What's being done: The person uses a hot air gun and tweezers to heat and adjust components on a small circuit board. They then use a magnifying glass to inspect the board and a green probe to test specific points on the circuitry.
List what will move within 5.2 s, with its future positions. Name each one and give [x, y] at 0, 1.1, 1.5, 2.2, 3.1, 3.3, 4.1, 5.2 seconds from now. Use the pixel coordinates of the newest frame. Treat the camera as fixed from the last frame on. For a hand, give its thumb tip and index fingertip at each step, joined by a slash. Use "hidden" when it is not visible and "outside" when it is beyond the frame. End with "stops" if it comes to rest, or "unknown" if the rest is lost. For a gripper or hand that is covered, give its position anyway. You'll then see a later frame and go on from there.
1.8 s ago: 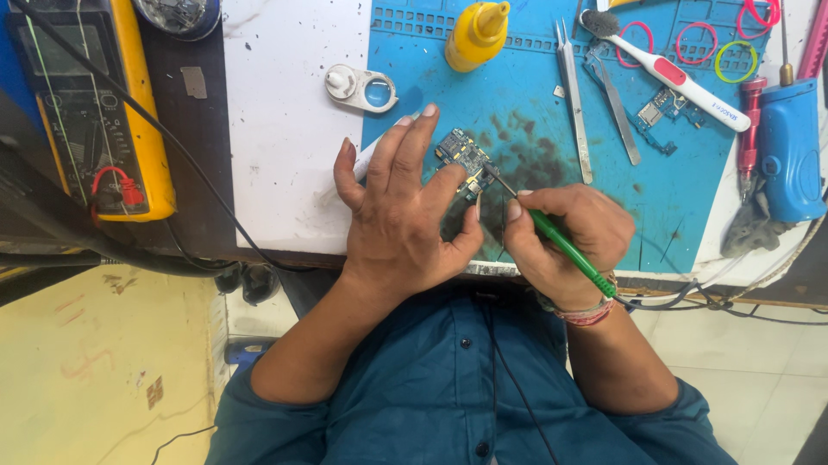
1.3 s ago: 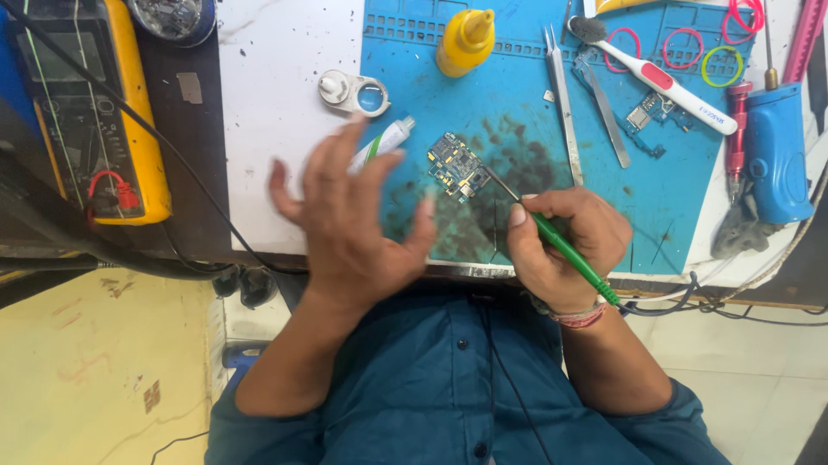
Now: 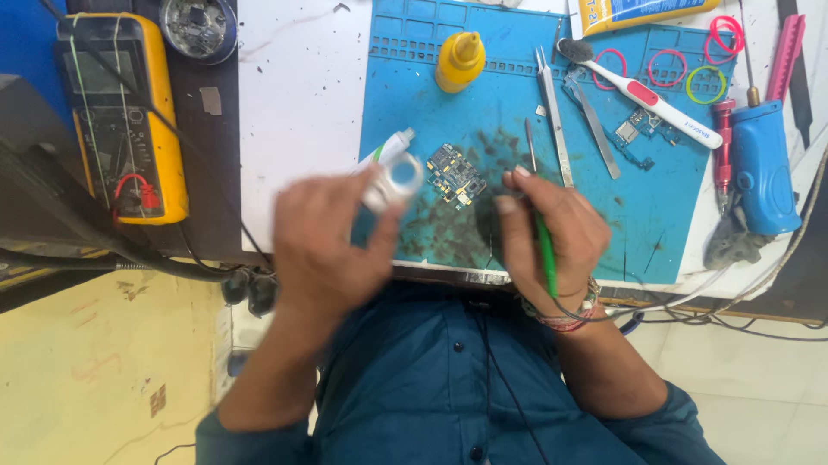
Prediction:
green-handled soldering probe: [545, 239] [579, 258] [570, 269] [557, 275] [552, 275] [551, 275] [577, 266] [546, 277]
small white magnifying glass: [393, 182] [471, 213] [469, 214] [468, 216] [469, 217] [468, 216] [447, 203] [357, 155]
white flux syringe: [384, 152] [384, 152] [384, 152] [384, 152] [384, 152] [384, 152] [384, 152] [366, 77]
left hand: [393, 199]/[369, 161] [476, 229]/[465, 192] [475, 230]/[459, 194] [477, 231]/[459, 196] [477, 232]/[459, 196] [477, 232]/[460, 198] [452, 212]/[432, 179] [459, 232]/[438, 170]
right hand: [495, 203]/[518, 170] [540, 226]/[551, 212] [532, 233]/[545, 226] [518, 239]/[534, 236] [512, 239]/[529, 236] [512, 240]/[525, 237] [541, 232]/[555, 222] [510, 239]/[523, 239]

